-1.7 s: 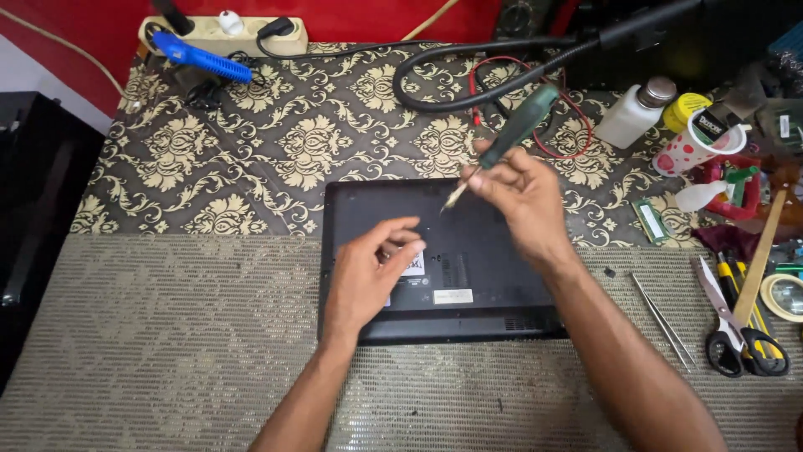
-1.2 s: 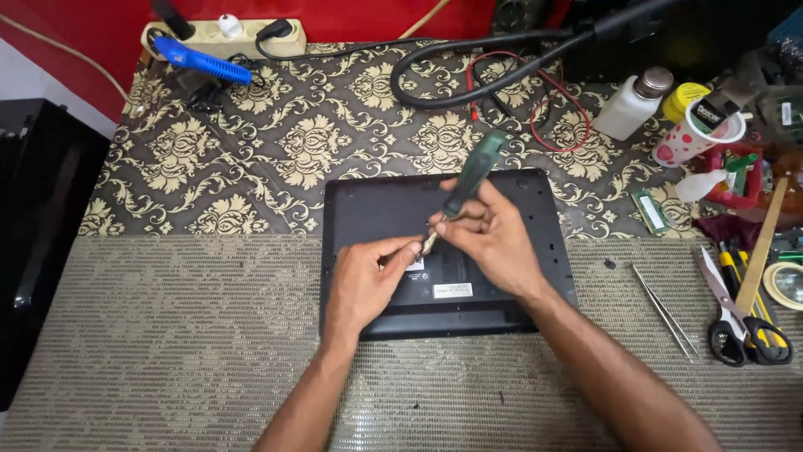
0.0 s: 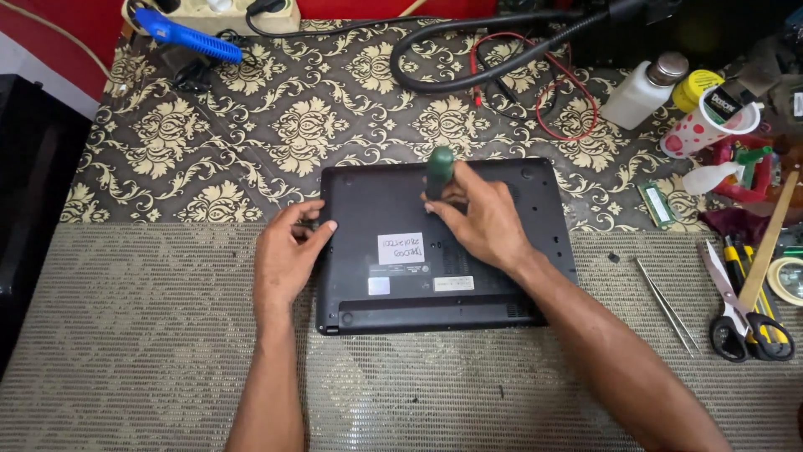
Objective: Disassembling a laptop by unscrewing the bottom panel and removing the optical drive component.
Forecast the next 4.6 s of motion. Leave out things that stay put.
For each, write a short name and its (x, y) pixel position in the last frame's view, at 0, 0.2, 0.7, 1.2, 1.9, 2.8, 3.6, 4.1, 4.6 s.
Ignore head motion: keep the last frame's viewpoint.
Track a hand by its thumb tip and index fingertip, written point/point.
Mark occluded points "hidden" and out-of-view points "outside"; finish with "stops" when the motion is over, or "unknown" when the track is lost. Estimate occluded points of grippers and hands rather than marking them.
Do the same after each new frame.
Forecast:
green-handled screwdriver: (438, 176) (433, 172) (445, 176) (439, 182) (435, 185) (485, 154) (445, 210) (444, 217) (445, 232)
right hand: (421, 207)/(430, 189) (417, 205)/(422, 186) (422, 206)/(415, 172) (420, 209)/(424, 197) (421, 208)/(419, 192) (452, 200)/(463, 146) (431, 240)/(436, 187) (432, 219)/(426, 205) (427, 255)/(419, 216)

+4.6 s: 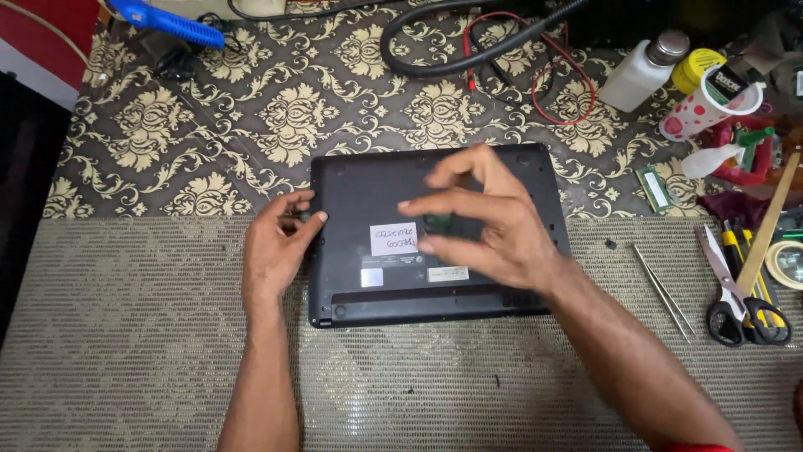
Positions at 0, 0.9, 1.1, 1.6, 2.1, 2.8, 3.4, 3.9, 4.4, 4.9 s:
green-handled screwdriver: (438, 223) (440, 202) (438, 207) (436, 204) (434, 207) (432, 213) (438, 196) (444, 207) stops
right hand: (420, 248)/(411, 207) (431, 233)/(417, 205) (417, 237)/(418, 222) (428, 233)/(417, 223) (422, 237)/(410, 221) (421, 235)/(411, 226) (429, 232)/(410, 202) (421, 248)/(423, 226) (420, 242)/(419, 219) (419, 236)/(415, 220)

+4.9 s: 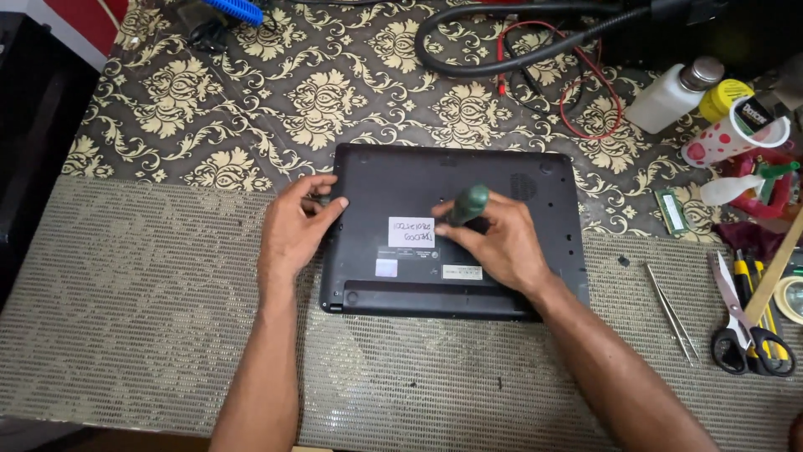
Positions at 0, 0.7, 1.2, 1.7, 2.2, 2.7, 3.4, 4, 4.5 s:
green-handled screwdriver: (465, 208) (518, 159) (503, 152) (451, 163) (457, 163) (555, 162) (603, 237) stops
silver optical drive: hidden hidden hidden hidden hidden hidden (337, 198) (335, 191) (304, 191)
left hand: (343, 208)/(333, 185) (344, 207)/(332, 185) (345, 206)/(334, 184) (344, 207)/(332, 185) (337, 200)/(331, 182) (347, 195)/(329, 179) (350, 192)/(333, 191) (349, 182)/(323, 169) (282, 187)/(277, 174)
right hand: (440, 232)/(438, 216) (487, 193)/(494, 152) (471, 187)/(484, 147) (438, 195)/(457, 174) (436, 180)/(456, 114) (541, 140)/(568, 94) (589, 210)/(584, 182) (571, 207)/(576, 179) (570, 206)/(580, 180)

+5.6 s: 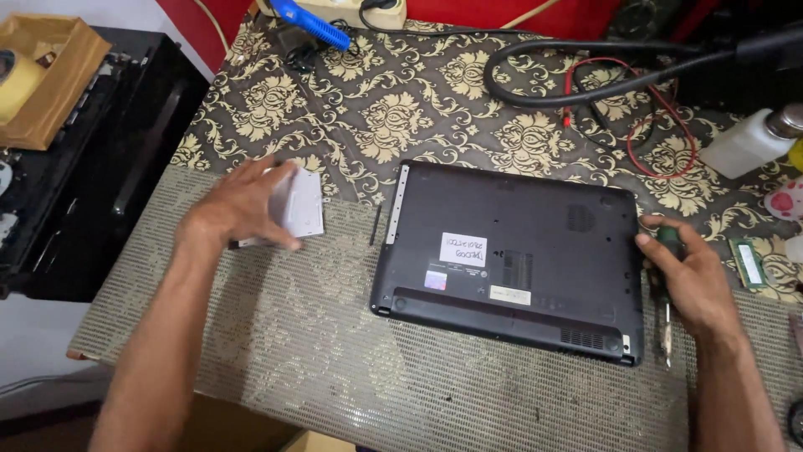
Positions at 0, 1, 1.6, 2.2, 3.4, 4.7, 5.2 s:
green-handled screwdriver: (668, 279) (690, 292) (657, 158) (634, 136) (521, 133) (535, 114) (514, 129)
black laptop: (509, 260) (528, 261) (538, 262) stops
left hand: (290, 255)/(292, 161) (412, 339)/(395, 268) (401, 311)/(401, 263) (400, 306)/(402, 263) (396, 312)/(398, 266) stops
right hand: (641, 240)/(644, 222) (663, 253)/(654, 235) (668, 146)/(701, 120) (636, 124)/(669, 96) (498, 124)/(513, 90) (524, 109)/(534, 54) (489, 113)/(506, 86)

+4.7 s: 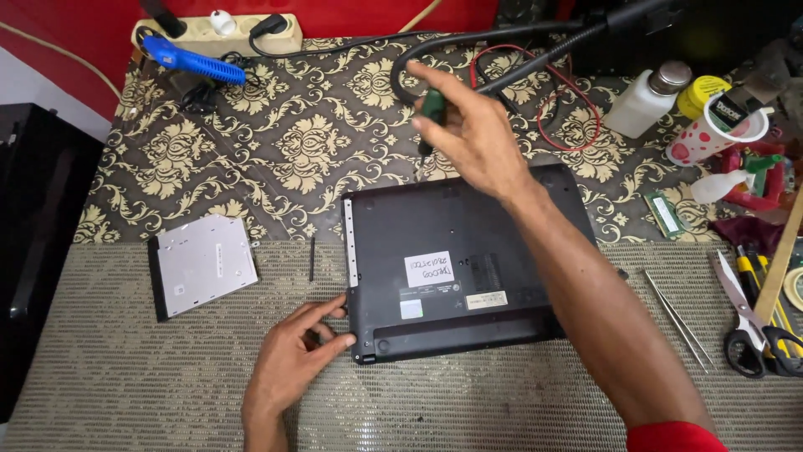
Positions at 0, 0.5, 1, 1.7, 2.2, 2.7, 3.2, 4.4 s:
green-handled screwdriver: (429, 126) (415, 143) (416, 139) (421, 129) (413, 133) (416, 129) (426, 133) (418, 130)
left hand: (349, 344)/(343, 297) (347, 343)/(342, 298) (348, 344)/(345, 299) (369, 216)/(360, 192) (371, 214)/(362, 191) (372, 215)/(362, 192) (371, 216)/(362, 192) (382, 213)/(379, 201)
right hand: (418, 122)/(412, 67) (385, 132)/(395, 102) (416, 121)/(404, 78) (401, 148)/(412, 98) (406, 170)/(400, 149) (411, 165)/(410, 142) (404, 168)/(405, 143) (398, 167)/(403, 135)

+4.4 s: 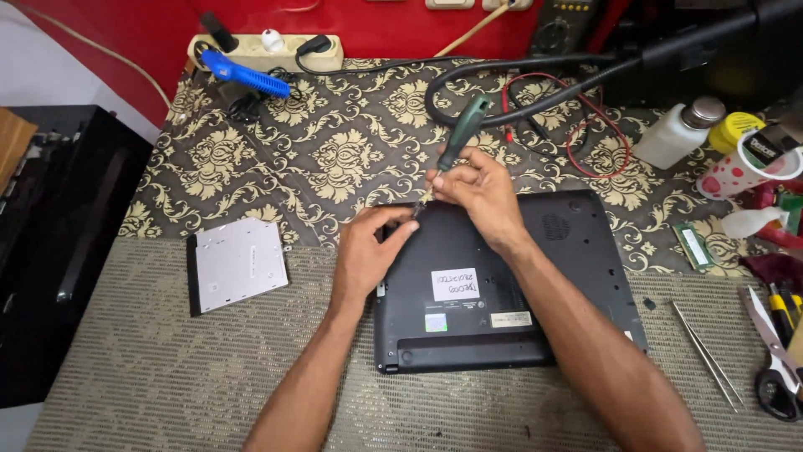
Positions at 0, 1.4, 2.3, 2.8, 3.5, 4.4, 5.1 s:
green-handled screwdriver: (454, 147) (367, 171) (367, 161) (362, 170) (385, 164) (379, 166) (401, 141)
left hand: (415, 225)/(412, 212) (335, 204)/(338, 204) (335, 203)/(337, 204) (336, 204)/(339, 205) (336, 204)/(339, 206) (337, 206)/(339, 205) (357, 218)/(358, 202)
right hand: (433, 182)/(438, 151) (362, 202)/(374, 180) (360, 196)/(367, 170) (368, 199)/(359, 177) (364, 191)/(366, 175) (366, 197)/(366, 174) (383, 173)/(386, 148)

